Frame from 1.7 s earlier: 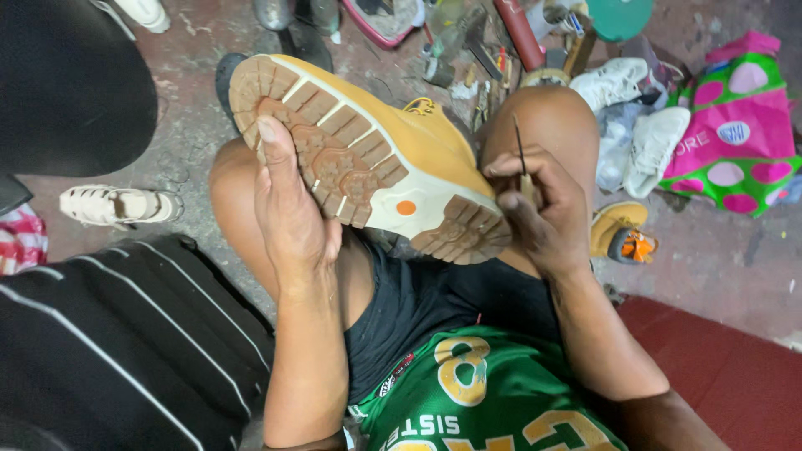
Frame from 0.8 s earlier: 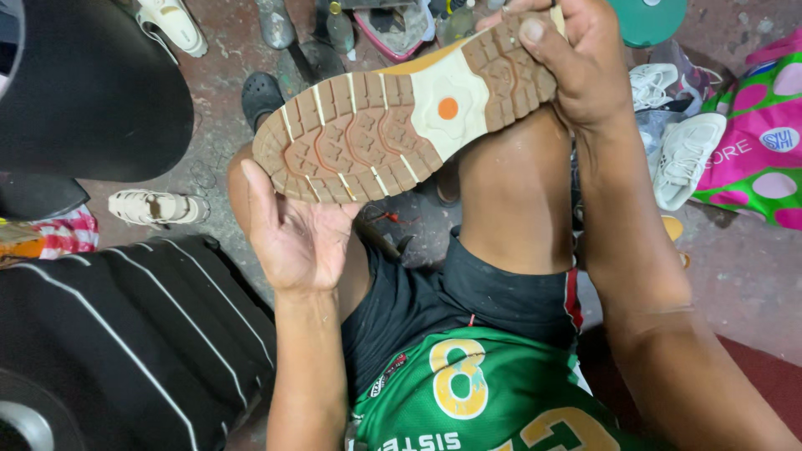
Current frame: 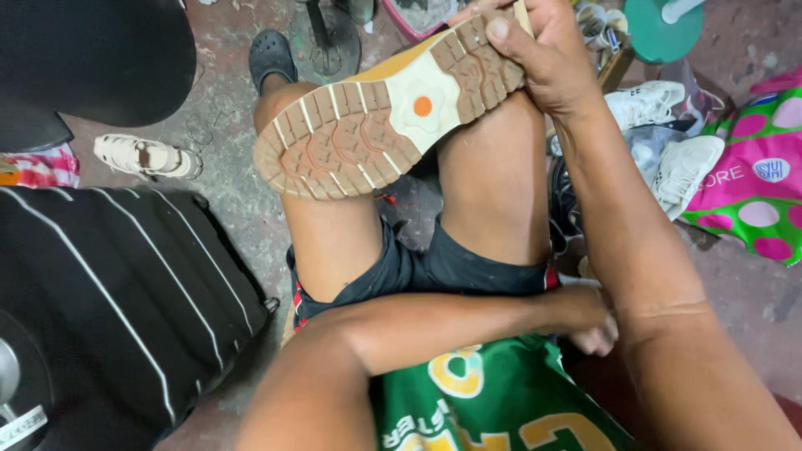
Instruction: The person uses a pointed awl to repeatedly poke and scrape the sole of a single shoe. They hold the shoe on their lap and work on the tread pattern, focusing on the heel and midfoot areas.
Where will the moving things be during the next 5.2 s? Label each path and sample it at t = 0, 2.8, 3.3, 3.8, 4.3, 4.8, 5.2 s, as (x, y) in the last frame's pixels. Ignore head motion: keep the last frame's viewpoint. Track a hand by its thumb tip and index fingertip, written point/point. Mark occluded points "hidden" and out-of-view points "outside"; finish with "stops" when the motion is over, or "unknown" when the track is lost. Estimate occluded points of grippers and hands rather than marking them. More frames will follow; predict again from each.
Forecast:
tan work boot with brown and white treaded sole: (388, 115) (391, 78) (390, 71) (370, 90) (373, 95) (366, 99) (365, 99)
pointed awl with wooden handle: (521, 15) (493, 101) (505, 86) (449, 190) (455, 194) (455, 204) (454, 206)
right hand: (491, 22)/(468, 16) (445, 107)/(476, 106) (461, 98)/(487, 84) (445, 217)/(438, 183) (448, 216)/(440, 182) (453, 229)/(444, 201) (453, 229)/(439, 201)

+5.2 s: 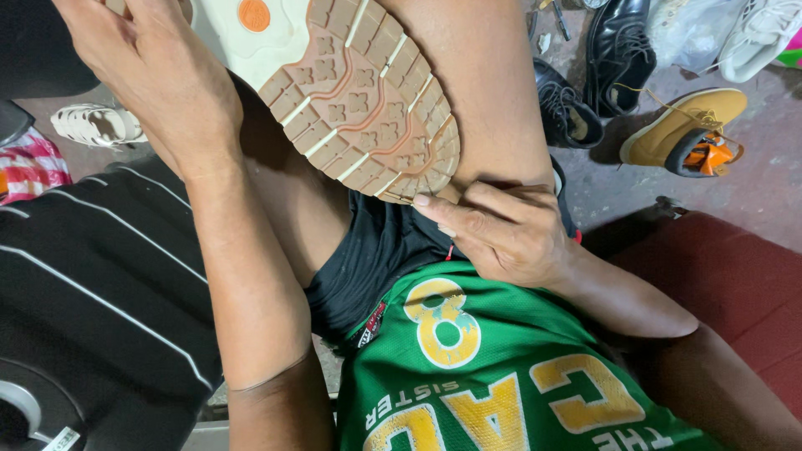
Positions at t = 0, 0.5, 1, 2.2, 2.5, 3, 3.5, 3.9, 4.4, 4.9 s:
pointed awl with wooden handle: (447, 194) (444, 196) (448, 196) (460, 198) (459, 198) (457, 191) (462, 181) (451, 187) stops
left hand: outside/(149, 1) outside/(143, 17) outside/(146, 30) outside outside/(135, 17) outside/(132, 19) outside/(129, 37) outside/(123, 40) outside/(130, 36) outside/(128, 30)
right hand: (452, 219)/(425, 198) (452, 216)/(418, 199) (452, 217)/(423, 199) (466, 215)/(437, 194) (464, 217)/(436, 198) (453, 206)/(433, 192) (462, 206)/(443, 185) (451, 211)/(430, 188) (447, 207)/(428, 189) (446, 204)/(425, 192)

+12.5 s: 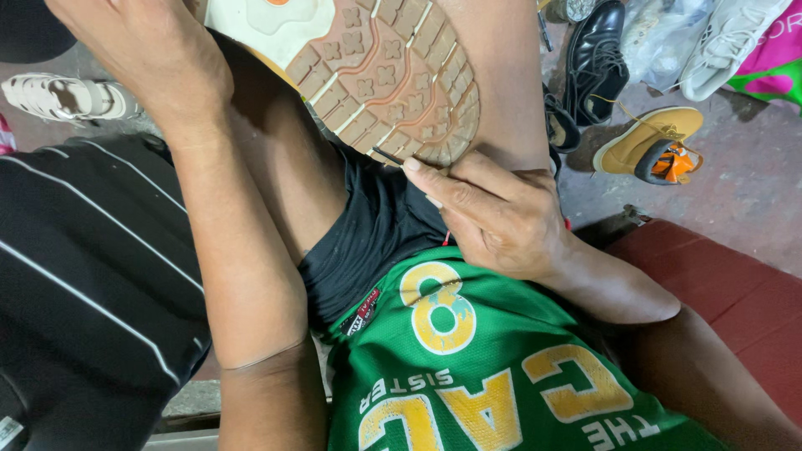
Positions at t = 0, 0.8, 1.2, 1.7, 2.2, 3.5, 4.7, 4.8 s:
pointed awl with wooden handle: (396, 160) (387, 156) (386, 155) (386, 156) (377, 150) (379, 144) (392, 152) (390, 152)
left hand: outside/(151, 2) outside/(149, 16) outside/(138, 16) outside/(143, 19) outside/(148, 21) outside outside outside
right hand: (444, 190)/(411, 165) (434, 191)/(404, 164) (432, 190)/(401, 159) (431, 191)/(399, 159) (427, 188)/(391, 155) (428, 185)/(399, 150) (435, 192)/(407, 158) (435, 191)/(406, 157)

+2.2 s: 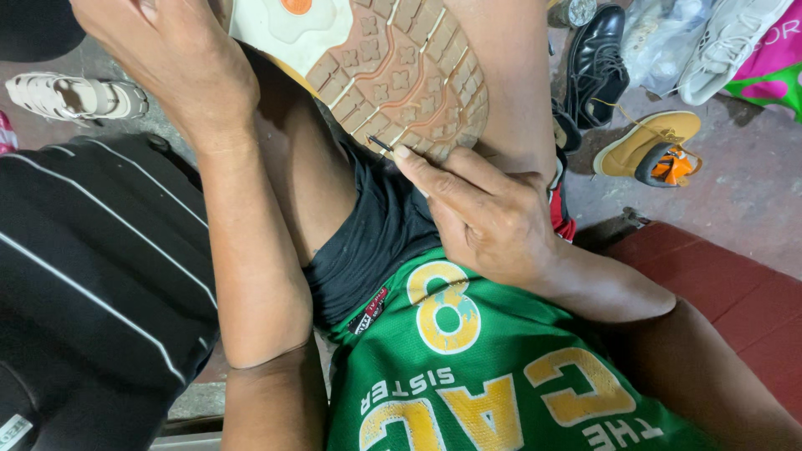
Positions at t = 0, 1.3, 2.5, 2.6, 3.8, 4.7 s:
tan work boot with brown and white treaded sole: (345, 40) (353, 37) (341, 40) (340, 40) (342, 47) (346, 72)
pointed awl with wooden handle: (387, 148) (390, 142) (401, 150) (400, 150) (415, 158) (426, 165)
left hand: outside/(164, 15) outside outside outside outside (207, 50)/outside
right hand: (435, 187)/(401, 153) (436, 183)/(410, 147) (443, 191)/(417, 156) (442, 190)/(416, 155) (452, 199)/(435, 160) (467, 205)/(443, 169)

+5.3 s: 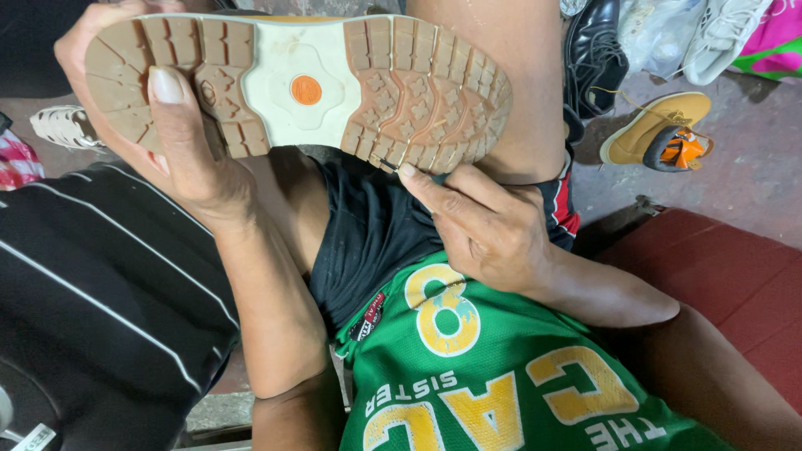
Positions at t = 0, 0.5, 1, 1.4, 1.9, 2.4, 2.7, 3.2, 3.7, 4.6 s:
tan work boot with brown and white treaded sole: (306, 91) (301, 95) (304, 91) (303, 92) (307, 95) (306, 97) (307, 92) (306, 91) (292, 93) outside
pointed awl with wooden handle: (393, 167) (389, 172) (387, 166) (383, 165) (375, 160) (373, 162) (367, 155) (538, 120) (575, 80) hidden
left hand: (172, 85)/(132, 24) (139, 96)/(124, 25) (99, 106)/(133, 22) (96, 111)/(131, 26) (104, 114)/(133, 26) (79, 150)/(131, 37) (87, 142)/(136, 39) (79, 87)/(137, 22) outside (160, 179)/(174, 45)
right hand: (439, 196)/(408, 168) (434, 196)/(402, 171) (433, 195)/(401, 167) (432, 197)/(399, 166) (427, 195)/(390, 164) (426, 196)/(388, 167) (416, 190)/(379, 158) (520, 134)/(511, 106) (545, 86)/(547, 85) outside

